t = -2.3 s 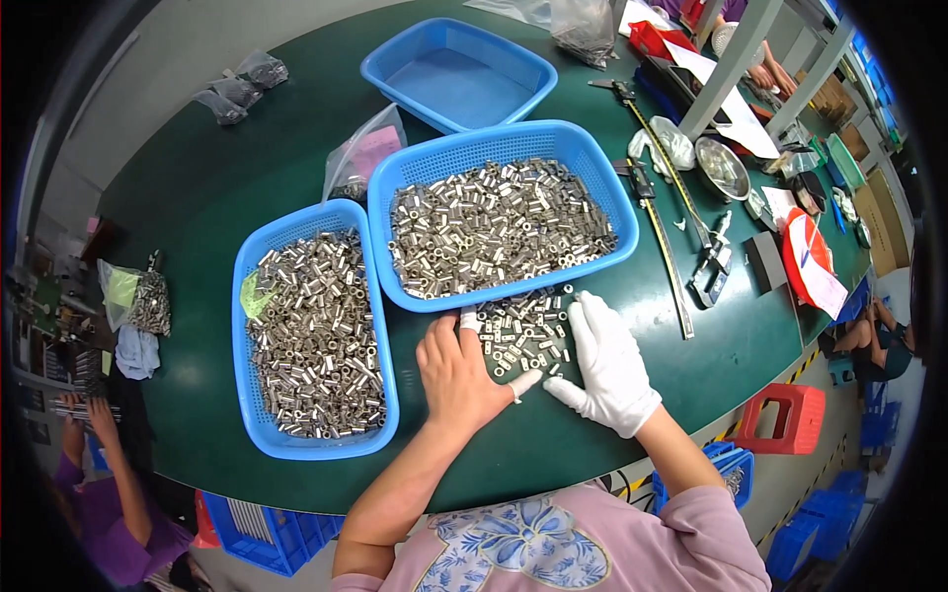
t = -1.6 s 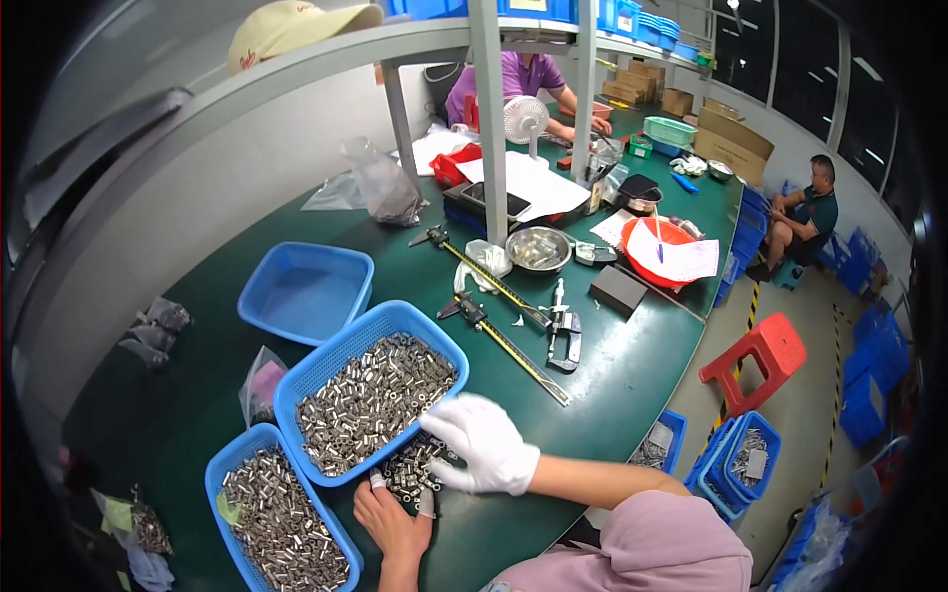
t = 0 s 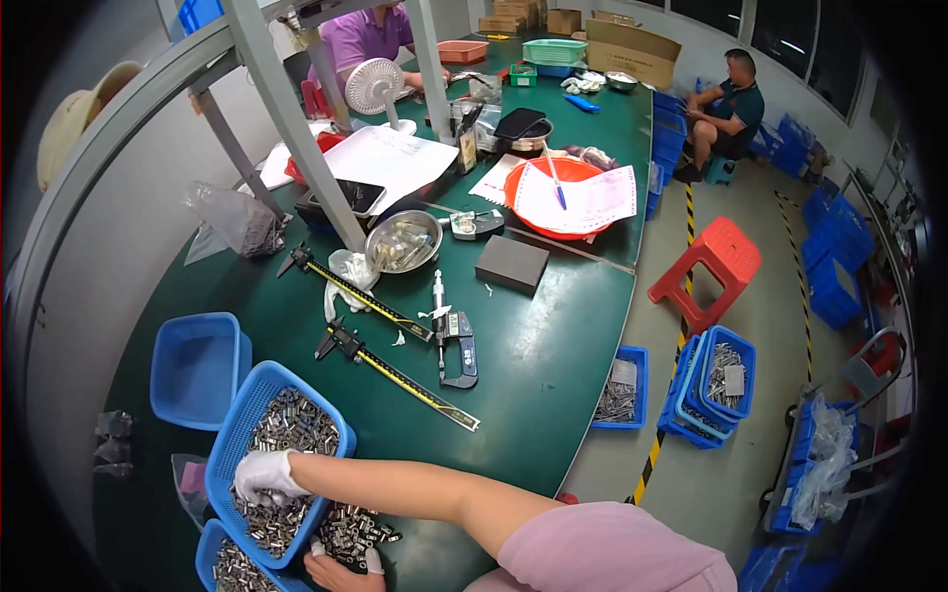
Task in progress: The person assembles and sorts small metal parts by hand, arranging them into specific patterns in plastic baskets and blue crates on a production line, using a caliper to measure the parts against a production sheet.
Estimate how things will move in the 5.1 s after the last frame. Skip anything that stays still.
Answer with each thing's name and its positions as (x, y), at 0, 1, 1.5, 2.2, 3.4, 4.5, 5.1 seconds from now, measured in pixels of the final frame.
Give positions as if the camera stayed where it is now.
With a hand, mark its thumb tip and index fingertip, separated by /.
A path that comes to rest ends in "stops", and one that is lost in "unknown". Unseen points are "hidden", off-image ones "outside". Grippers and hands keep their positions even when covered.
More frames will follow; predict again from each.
handful of small metal sleeves: (261, 494) (384, 503) hidden hidden hidden hidden hidden
left hand: (372, 552)/(317, 547) (371, 559)/(318, 550) (385, 554)/(322, 546) (403, 555)/(320, 540) (382, 583)/(355, 579) (400, 577)/(386, 569) (405, 582)/(392, 576)
right hand: (260, 501)/(252, 500) (336, 468)/(351, 497) (365, 526)/(357, 504) (368, 526)/(351, 494) (390, 540)/(371, 507) (392, 561)/(390, 557) (400, 561)/(380, 562)

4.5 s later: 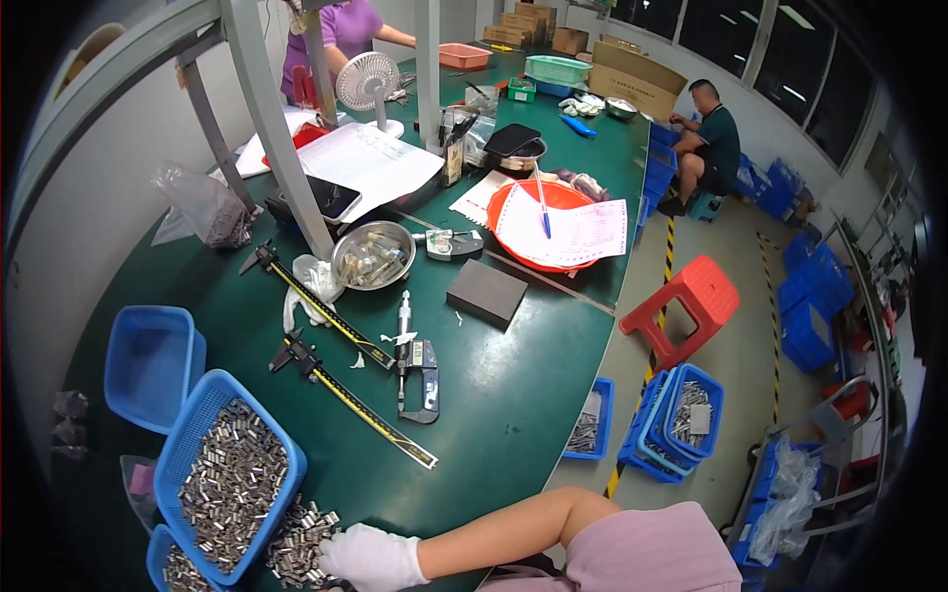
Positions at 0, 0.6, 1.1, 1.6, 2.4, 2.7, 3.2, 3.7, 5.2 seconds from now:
left hand: outside/(338, 590) outside outside outside outside/(357, 583) outside/(330, 583) (344, 591)/(332, 580) (348, 588)/(329, 580) (334, 589)/(322, 576)
right hand: (344, 586)/(343, 582) (352, 588)/(333, 587) outside/(336, 591) (349, 565)/(352, 550) (350, 558)/(351, 551) (357, 555)/(357, 547) (352, 561)/(350, 548) (344, 530)/(346, 520) (337, 543)/(339, 534)

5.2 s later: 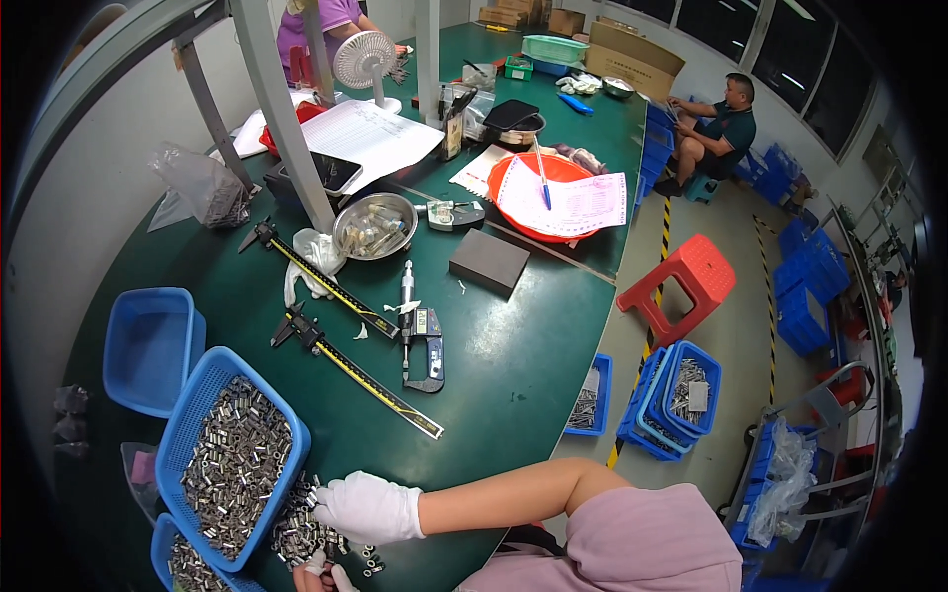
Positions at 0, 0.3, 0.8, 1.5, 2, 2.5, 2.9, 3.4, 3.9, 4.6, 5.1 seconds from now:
left hand: (337, 573)/(324, 560) (343, 565)/(328, 554) (339, 563)/(324, 556) (331, 582)/(321, 577) (364, 580)/(359, 571) (367, 577)/(355, 569) (377, 578)/(360, 570) (367, 574)/(361, 563) (382, 575)/(373, 572) (381, 568)/(376, 564) (360, 564)/(346, 560)
right hand: (339, 524)/(340, 514) (341, 525)/(345, 516) (347, 532)/(345, 523) (356, 530)/(350, 521) (378, 530)/(374, 524) (384, 527)/(374, 530) (387, 542)/(376, 546) (404, 555)/(405, 548) (403, 554)/(412, 551) (394, 541)/(377, 544) (365, 538)/(365, 535)

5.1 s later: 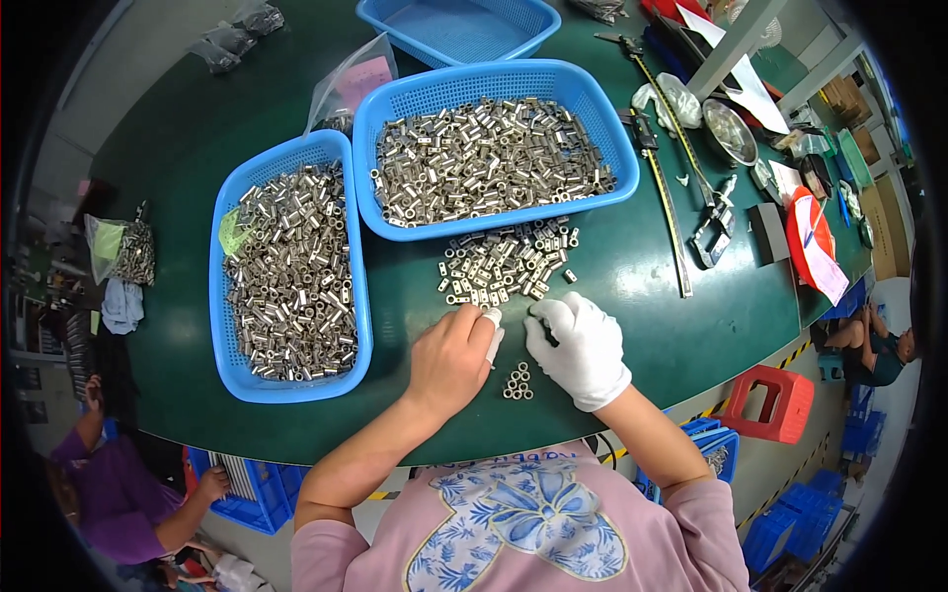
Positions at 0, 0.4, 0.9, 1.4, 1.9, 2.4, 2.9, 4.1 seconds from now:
left hand: (494, 340)/(490, 325) (501, 353)/(500, 341) (504, 359)/(503, 350) (502, 370)/(503, 355) (475, 334)/(471, 321) (509, 329)/(493, 325) (530, 313)/(519, 302) (510, 336)/(499, 318)
right hand: (532, 321)/(544, 318) (548, 338)/(553, 329) (553, 336)/(556, 318) (563, 317)/(563, 303) (567, 308)/(573, 302) (561, 304)/(562, 296) (548, 307)/(542, 292) (527, 335)/(523, 304)

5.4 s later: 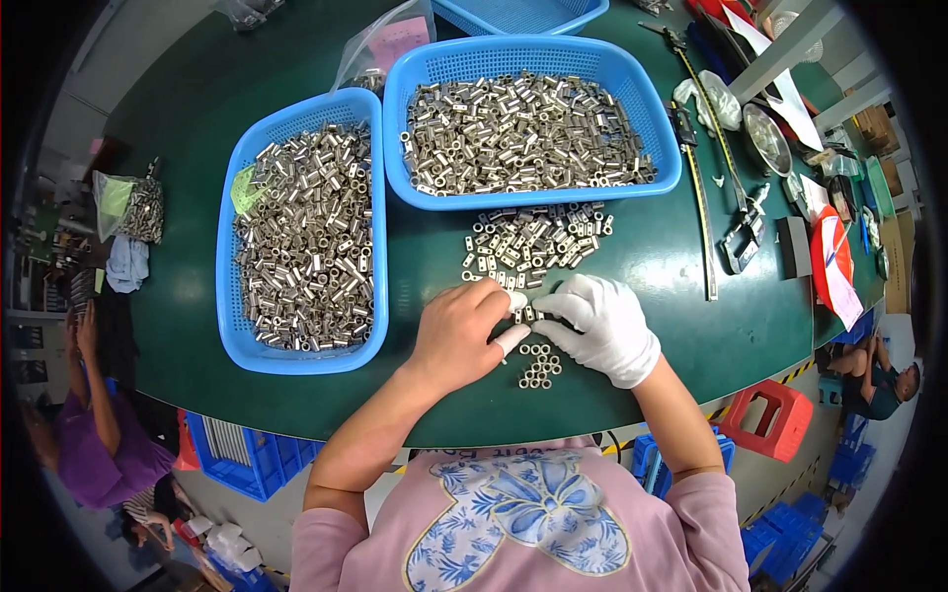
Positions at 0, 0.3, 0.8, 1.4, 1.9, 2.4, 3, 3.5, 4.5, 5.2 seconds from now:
row of small metal sleeves: hidden hidden hidden hidden hidden (508, 286) (516, 322) (513, 307) (516, 314) hidden
left hand: (520, 332)/(510, 314) (517, 322)/(514, 308) (505, 308)/(487, 310) (513, 314)/(510, 305) (508, 332)/(508, 319) (490, 302)/(490, 288) (500, 335)/(489, 326) (502, 320)/(503, 305) (499, 334)/(499, 314) (497, 336)/(495, 327)
right hand: (542, 329)/(544, 311) (541, 319)/(538, 305) (545, 299)/(555, 295) (537, 308)/(554, 302) (539, 319)/(548, 298) (523, 299)/(527, 285) (526, 335)/(532, 316) (522, 319)/(525, 310) (532, 296)/(526, 274) (522, 329)/(529, 318)

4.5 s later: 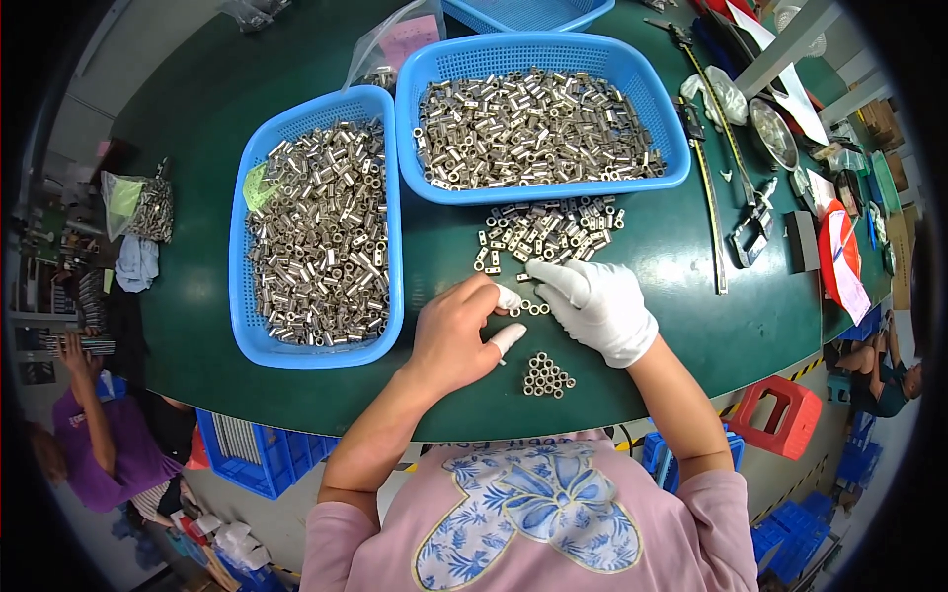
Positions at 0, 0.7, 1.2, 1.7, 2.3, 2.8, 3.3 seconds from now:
few small metal sleeves: hidden hidden hidden (515, 287) (510, 288) (477, 267) (476, 265)
left hand: (513, 329)/(512, 309) (510, 330)/(508, 321) (487, 283)/(476, 272) (480, 309)/(484, 292) (502, 301)/(499, 278) (480, 281)/(483, 269) (421, 403)/(415, 324)
right hand: (545, 290)/(539, 268) (534, 324)/(541, 312) (522, 295)/(541, 280) (519, 300)/(530, 280) (523, 304)/(531, 285) (514, 294)/(515, 295) (736, 351)/(745, 346)

